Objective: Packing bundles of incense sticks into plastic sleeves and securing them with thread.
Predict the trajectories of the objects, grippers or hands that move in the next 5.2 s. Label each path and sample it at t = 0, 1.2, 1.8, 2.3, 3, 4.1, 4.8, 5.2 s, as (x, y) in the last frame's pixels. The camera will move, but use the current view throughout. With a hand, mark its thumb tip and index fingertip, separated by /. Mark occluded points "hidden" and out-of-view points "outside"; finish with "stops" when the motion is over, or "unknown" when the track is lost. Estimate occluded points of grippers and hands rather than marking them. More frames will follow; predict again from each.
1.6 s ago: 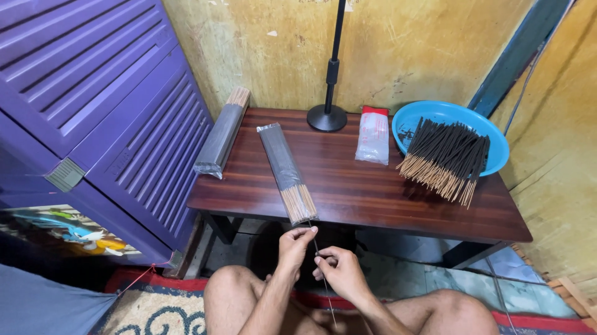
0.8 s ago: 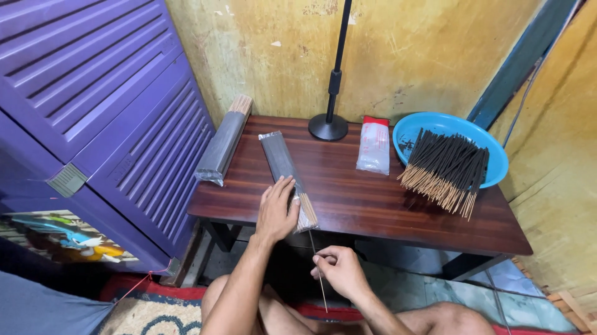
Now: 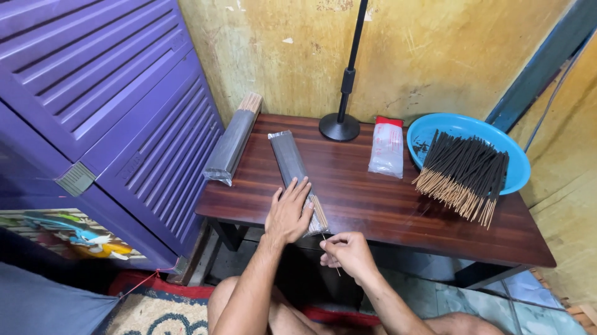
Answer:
incense stick: (324, 237) (318, 216) (318, 216) hidden hidden hidden hidden hidden
left hand: (310, 205)/(306, 185) (311, 205)/(307, 185) (311, 205)/(309, 185) (312, 205)/(310, 185) (311, 205)/(309, 185) (321, 201)/(317, 187) (411, 183)/(403, 182) (405, 184)/(400, 183)
right hand: (324, 243)/(322, 247) (324, 231)/(322, 236) (323, 231)/(323, 234) (327, 233)/(331, 226) (325, 229)/(335, 209) (375, 235)/(384, 220) (424, 236)/(435, 231) (425, 235)/(436, 230)

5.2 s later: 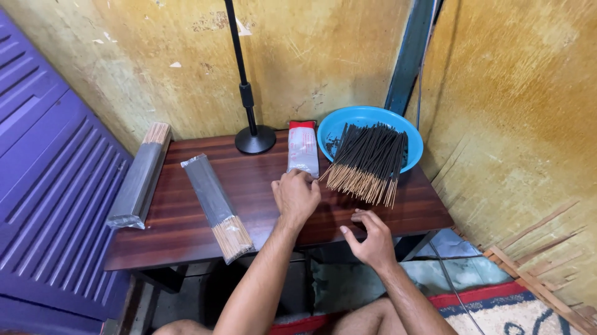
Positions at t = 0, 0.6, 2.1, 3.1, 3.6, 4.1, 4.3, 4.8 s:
incense stick: (332, 165) (323, 176) (213, 243) (266, 289) (278, 322) (280, 320) (275, 316) (279, 302)
left hand: (315, 184)/(312, 184) (298, 204)/(295, 204) (217, 242)/(221, 238) (215, 242)/(222, 235) (239, 258)/(238, 250) (229, 262)/(226, 255) (231, 260)/(229, 251) (247, 259)/(257, 263)
right hand: (343, 229)/(352, 221) (337, 223)/(341, 221) (249, 283)/(247, 275) (259, 284)/(252, 283) (257, 282)/(252, 276) (262, 290)/(261, 286) (255, 283)/(255, 277) (252, 272)/(258, 267)

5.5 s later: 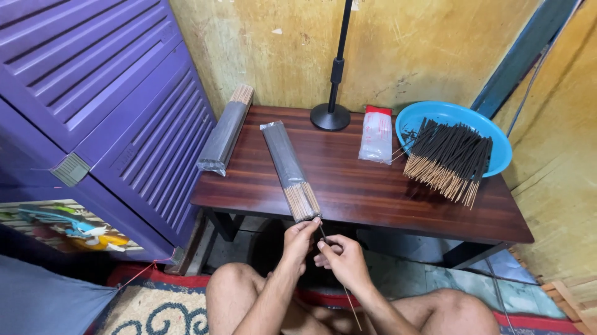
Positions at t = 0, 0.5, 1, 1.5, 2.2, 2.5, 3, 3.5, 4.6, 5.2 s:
incense stick: (340, 274) (336, 260) (331, 243) (318, 218) (312, 203) (315, 213) (314, 209) hidden hidden hidden
left hand: (315, 221)/(321, 226) (314, 219)/(321, 225) (309, 196)/(305, 204) (307, 191)/(302, 172) stops
right hand: (323, 246)/(320, 244) (323, 241)/(318, 242) (324, 229)/(318, 233) (324, 229)/(319, 231) (317, 220)/(312, 225) (322, 229)/(317, 233) (319, 225)/(317, 229) (320, 220)/(323, 213) (319, 214)/(325, 198) (322, 215)/(327, 197)

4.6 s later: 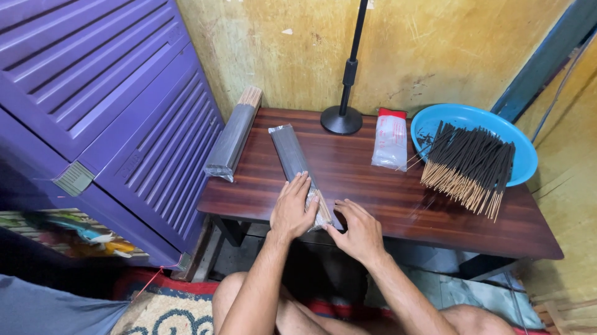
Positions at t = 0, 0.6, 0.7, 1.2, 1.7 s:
right hand: (328, 226)/(335, 209) (331, 226)/(336, 208) (331, 226)/(336, 208) (328, 229)/(334, 199) (326, 227)/(339, 192)

